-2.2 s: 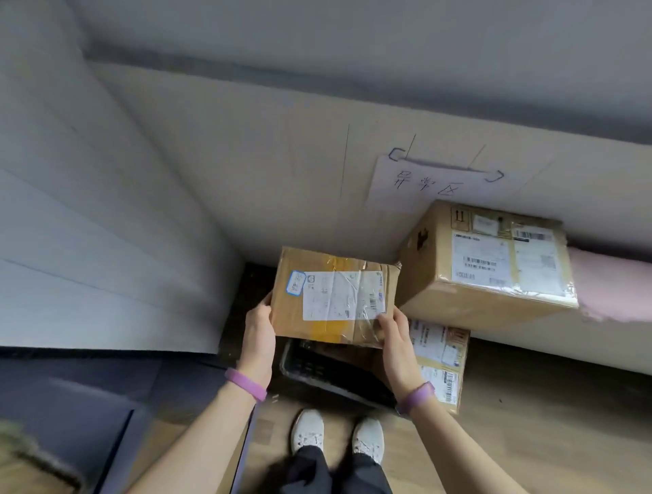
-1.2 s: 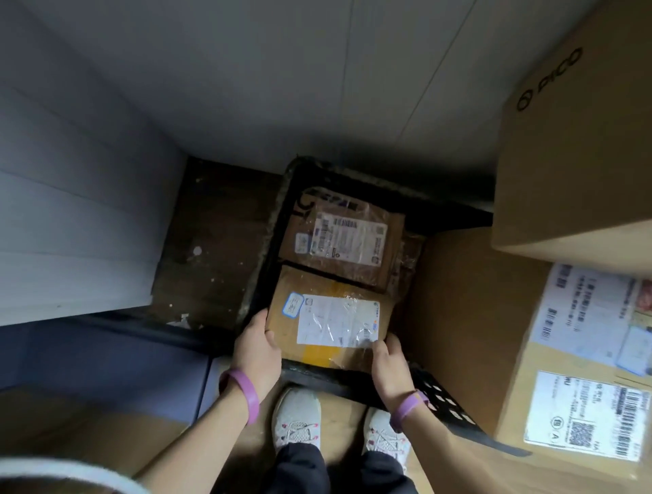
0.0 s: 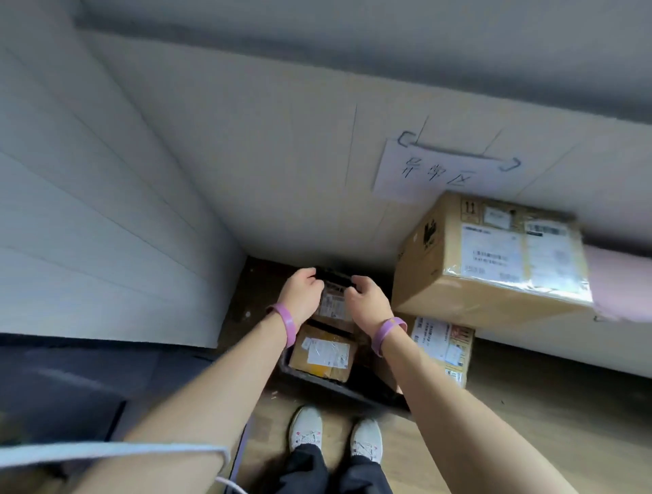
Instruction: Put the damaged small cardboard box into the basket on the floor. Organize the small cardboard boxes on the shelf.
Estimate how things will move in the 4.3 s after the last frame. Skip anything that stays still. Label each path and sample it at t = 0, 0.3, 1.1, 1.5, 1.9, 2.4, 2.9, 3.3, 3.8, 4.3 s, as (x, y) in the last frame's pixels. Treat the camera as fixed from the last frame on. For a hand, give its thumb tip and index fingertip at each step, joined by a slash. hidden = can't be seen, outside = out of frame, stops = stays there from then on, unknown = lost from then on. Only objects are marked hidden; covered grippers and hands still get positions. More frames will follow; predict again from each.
left hand: (319, 284)/(314, 271) (327, 239)/(320, 218) unknown
right hand: (348, 287)/(352, 274) (358, 243)/(359, 219) unknown

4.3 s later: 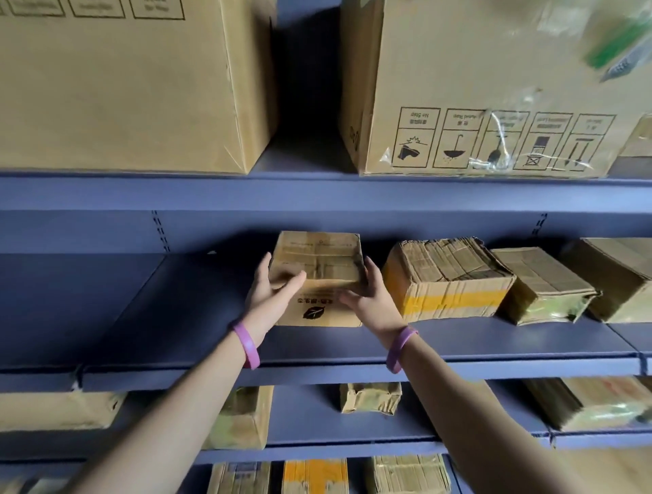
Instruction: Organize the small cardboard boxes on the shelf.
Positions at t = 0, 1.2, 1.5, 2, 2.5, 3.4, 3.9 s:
small cardboard box with leaf logo: (317, 278) (310, 277) (314, 284) (317, 280) (309, 274) (318, 281) (302, 280)
left hand: (309, 273)/(270, 254) (273, 301)/(273, 294) (259, 292)/(267, 289) (277, 302)/(265, 281) (285, 307)/(281, 280) (268, 297)/(262, 278) (274, 300)/(271, 282)
right hand: (339, 294)/(360, 257) (363, 288)/(353, 277) (365, 285)/(357, 284) (359, 301)/(358, 304) (356, 299)/(345, 304) (357, 302)/(362, 304) (353, 299)/(344, 300)

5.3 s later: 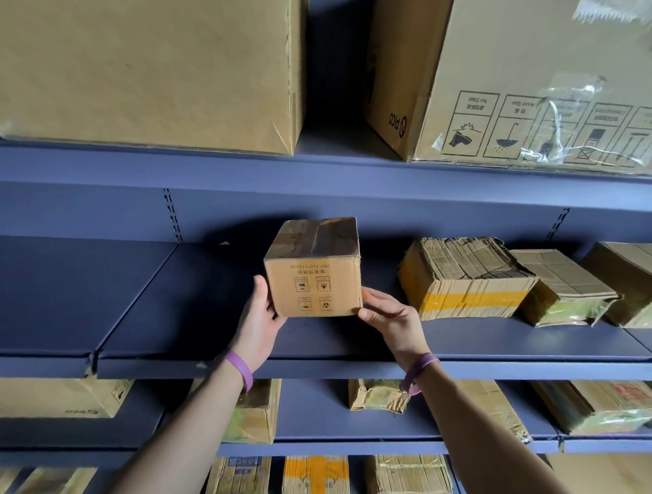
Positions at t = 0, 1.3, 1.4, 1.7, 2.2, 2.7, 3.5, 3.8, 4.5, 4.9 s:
small cardboard box with leaf logo: (314, 269) (331, 273) (331, 272) (332, 278) (333, 266) (332, 278) (330, 269) (330, 271) (326, 275) (315, 280)
left hand: (262, 274)/(289, 271) (301, 271)/(297, 249) (300, 275)/(298, 245) (295, 294)/(289, 242) (298, 272)/(286, 249) (296, 300)/(286, 259) (286, 287)/(286, 257) (282, 298)/(286, 261) (286, 293)/(282, 265) (278, 309)/(270, 282)
right hand: (358, 315)/(358, 293) (360, 311)/(377, 283) (360, 310)/(378, 269) (358, 302)/(371, 274) (354, 315)/(378, 273) (349, 316)/(374, 274) (347, 317)/(371, 261) (359, 310)/(368, 270) (346, 313)/(368, 277) (341, 320)/(361, 281)

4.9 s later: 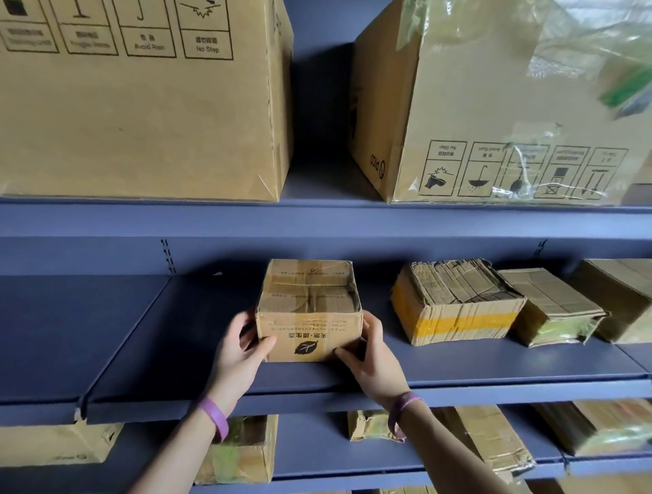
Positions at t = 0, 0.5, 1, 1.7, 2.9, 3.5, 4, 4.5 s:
creased cardboard box with yellow tape stripe: (457, 301) (457, 301) (457, 301) (474, 306) (493, 295) (484, 323) (497, 306) (483, 309)
left hand: (272, 342)/(264, 315) (336, 297)/(326, 264) (483, 306)/(453, 266) (436, 306)/(415, 294) (520, 295)/(454, 276) (449, 309)/(430, 307) (454, 290)/(410, 279) (458, 306)/(428, 295)
right hand: (335, 350)/(354, 310) (376, 315)/(394, 275) (498, 297)/(504, 269) (519, 305)/(521, 279) (505, 318)/(514, 301) (556, 338)/(509, 285) (535, 309)/(520, 296) (557, 293)/(521, 292)

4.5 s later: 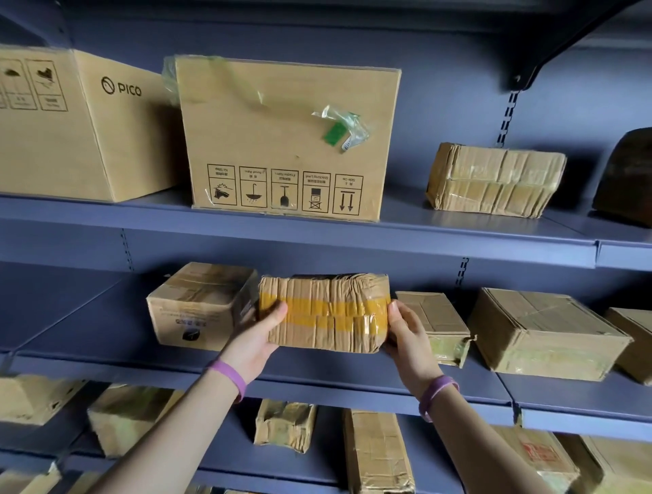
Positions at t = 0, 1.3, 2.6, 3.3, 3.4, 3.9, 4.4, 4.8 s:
left hand: (287, 302)/(287, 297) (271, 305)/(287, 304) (286, 312)/(297, 304) (291, 283)/(283, 283) (293, 291)/(285, 281) (287, 278)/(283, 288) (283, 300)/(275, 292) (281, 324)/(282, 282)
right hand: (385, 302)/(382, 305) (375, 303)/(389, 289) (367, 304)/(377, 293) (363, 313)/(381, 289) (380, 299)/(387, 284) (362, 322)/(378, 296) (375, 300)/(383, 309) (368, 315)/(381, 292)

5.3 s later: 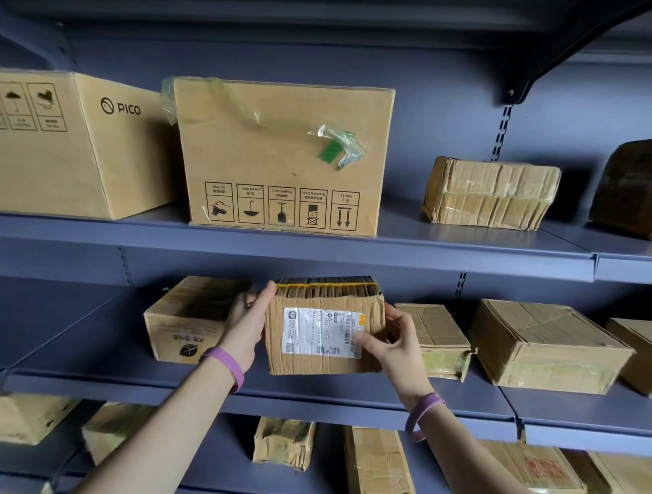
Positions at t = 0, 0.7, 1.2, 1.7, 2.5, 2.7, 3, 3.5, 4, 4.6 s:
small cardboard box with clear tape and torn corner: (435, 339) (435, 339) (435, 339) (435, 339) (435, 339) (436, 338) (435, 338) (427, 346) (440, 346) (422, 343)
left hand: (274, 284)/(273, 297) (274, 349)/(272, 312) (277, 356)/(266, 325) (301, 369)/(304, 367) (426, 361)/(402, 327) (430, 363)/(393, 333) (421, 367)/(407, 350) (396, 345)/(395, 343) (415, 354)/(392, 338) (396, 351)/(403, 342)
right hand: (353, 336)/(376, 312) (363, 346)/(374, 315) (351, 360)/(366, 329) (368, 368)/(383, 339) (460, 372)/(477, 344) (455, 371)/(468, 342) (459, 382)/(452, 350) (455, 354)/(458, 341) (458, 361)/(464, 362) (459, 350)/(456, 346)

